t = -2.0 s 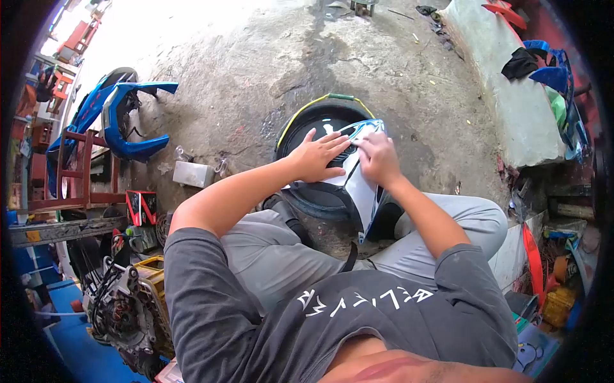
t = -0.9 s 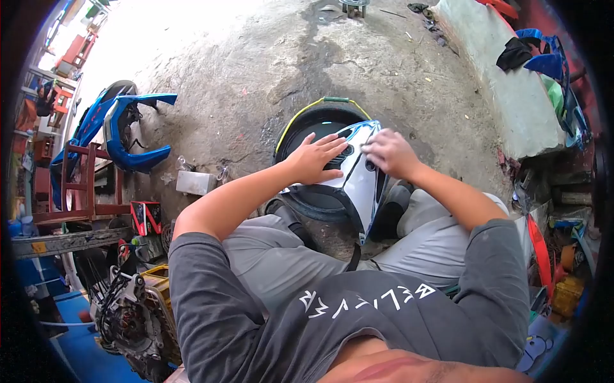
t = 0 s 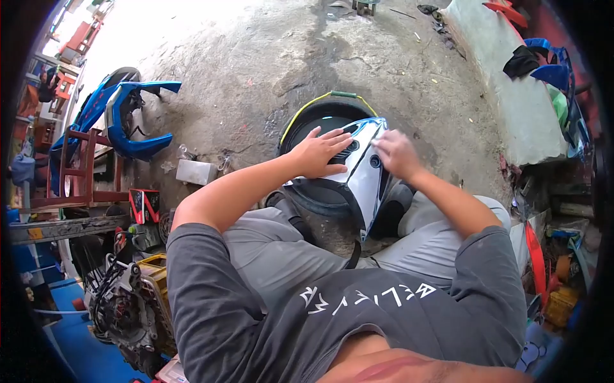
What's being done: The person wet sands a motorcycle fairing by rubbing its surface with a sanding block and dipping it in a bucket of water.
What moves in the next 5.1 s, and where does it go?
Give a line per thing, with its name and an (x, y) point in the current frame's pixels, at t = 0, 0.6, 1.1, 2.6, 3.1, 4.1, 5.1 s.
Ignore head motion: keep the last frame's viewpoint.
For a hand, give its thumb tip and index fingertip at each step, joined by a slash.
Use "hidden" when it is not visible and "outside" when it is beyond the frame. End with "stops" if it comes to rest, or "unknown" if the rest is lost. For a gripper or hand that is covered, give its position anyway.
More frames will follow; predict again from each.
small sanding block: (375, 143) (384, 131) (368, 143) (381, 129) (369, 138) (374, 132) (360, 155)
right hand: (376, 150)/(374, 145) (382, 140)/(378, 134) (375, 155)/(369, 147) (380, 138)/(377, 132) (373, 147)/(369, 140) (373, 143)/(371, 135) (363, 165)/(361, 157)

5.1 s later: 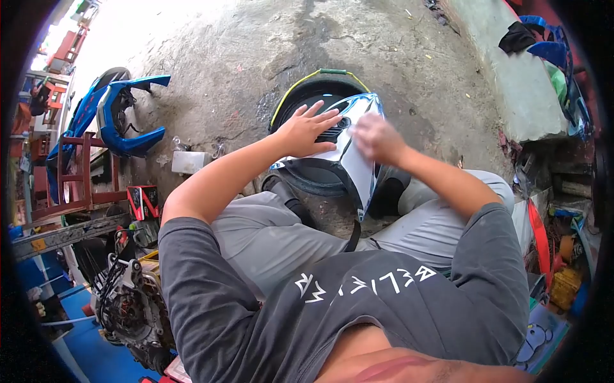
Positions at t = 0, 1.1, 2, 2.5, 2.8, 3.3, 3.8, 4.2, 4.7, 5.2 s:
white and blue motorcycle fairing: hidden (354, 138) (346, 150) (349, 149) (348, 147) (346, 144) (347, 144) (343, 144) stops
small sanding block: (353, 131) (371, 113) (345, 160) (346, 164) (354, 159) (340, 167) (336, 172) (343, 161) (339, 167) (340, 171)
right hand: (357, 141)/(354, 134) (369, 120)/(366, 112) (350, 168)/(344, 161) (351, 169)/(348, 160) (355, 163)/(352, 156) (344, 174)/(340, 168) (340, 179)/(336, 174) (344, 168)/(341, 163) (343, 173)/(339, 167) (343, 173)/(339, 168)

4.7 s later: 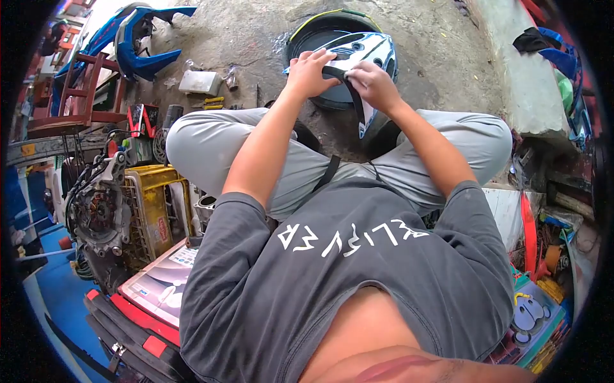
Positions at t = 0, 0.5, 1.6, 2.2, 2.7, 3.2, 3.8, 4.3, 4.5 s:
small sanding block: (348, 75) (348, 80) (369, 63) (359, 67) (371, 60) (360, 67) (359, 69) (353, 74) (356, 74)
left hand: (336, 83)/(334, 55) (338, 81)/(334, 55) (343, 81)/(334, 54) (343, 82)/(334, 55) (344, 81)/(335, 54) (343, 81)/(334, 55) (343, 85)/(335, 55) (343, 92)/(336, 58) (344, 92)/(337, 59)
right hand: (351, 80)/(348, 75) (351, 82)/(348, 77) (367, 68)/(365, 65) (362, 72)/(359, 67) (371, 66)/(368, 61) (361, 74)/(356, 67) (362, 75)/(358, 68) stops

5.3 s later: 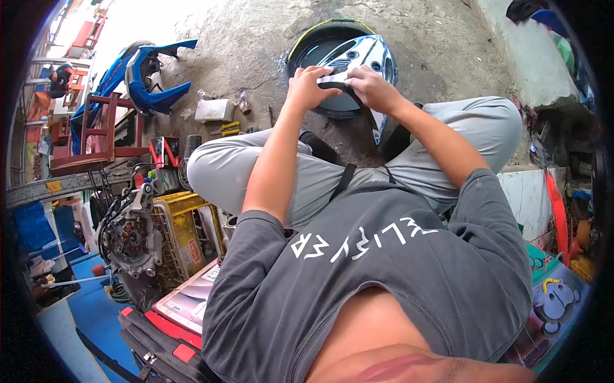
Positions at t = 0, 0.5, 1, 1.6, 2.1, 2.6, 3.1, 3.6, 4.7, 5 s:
small sanding block: (348, 81) (345, 85) (359, 73) (365, 66) (353, 78) (362, 67) (355, 77) (361, 69) stops
right hand: (355, 88)/(346, 83) (350, 93)/(345, 89) (361, 76)/(357, 73) (367, 71)/(363, 67) (359, 82)/(353, 78) (366, 74)/(361, 71) (358, 83)/(354, 78) (364, 74)/(359, 70) stops

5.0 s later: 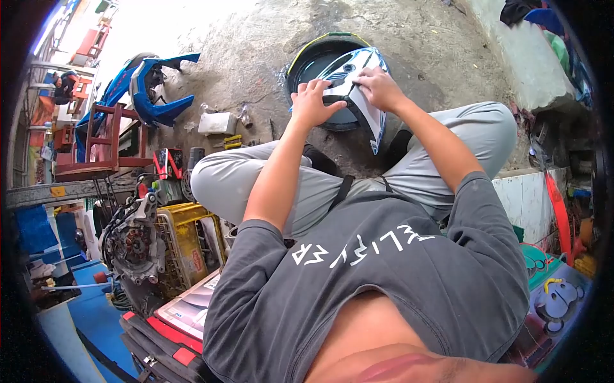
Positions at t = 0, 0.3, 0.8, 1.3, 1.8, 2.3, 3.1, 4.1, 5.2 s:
small sanding block: (356, 81) (357, 81) (351, 90) (358, 81) (348, 90) (360, 78) (352, 89) (351, 92) (348, 92)
right hand: (360, 87)/(354, 83) (361, 88)/(354, 82) (359, 93)/(351, 89) (362, 85)/(358, 82) (353, 96)/(347, 93) (365, 82)/(359, 79) (357, 93)/(350, 89) (358, 93)/(352, 89) (352, 98)/(347, 93)

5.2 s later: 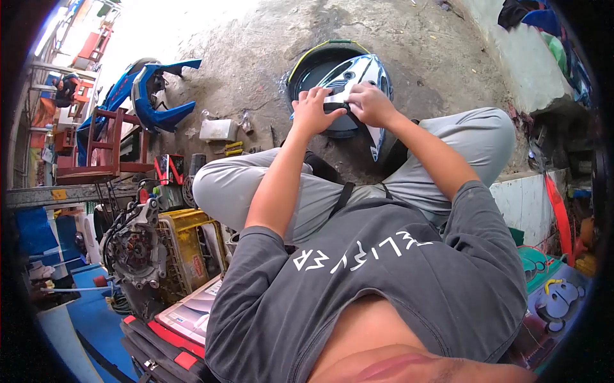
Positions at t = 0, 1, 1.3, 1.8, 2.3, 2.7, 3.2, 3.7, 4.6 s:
small sanding block: (348, 100) (358, 89) (362, 83) (350, 93) (364, 80) (365, 78) (355, 88) (346, 93) (363, 81)
right hand: (351, 105)/(347, 101) (359, 96)/(356, 93) (366, 89)/(361, 85) (356, 99)/(349, 94) (369, 87)/(363, 81) (371, 86)/(364, 77) (361, 95)/(354, 83) (355, 102)/(345, 93) (367, 91)/(357, 80)

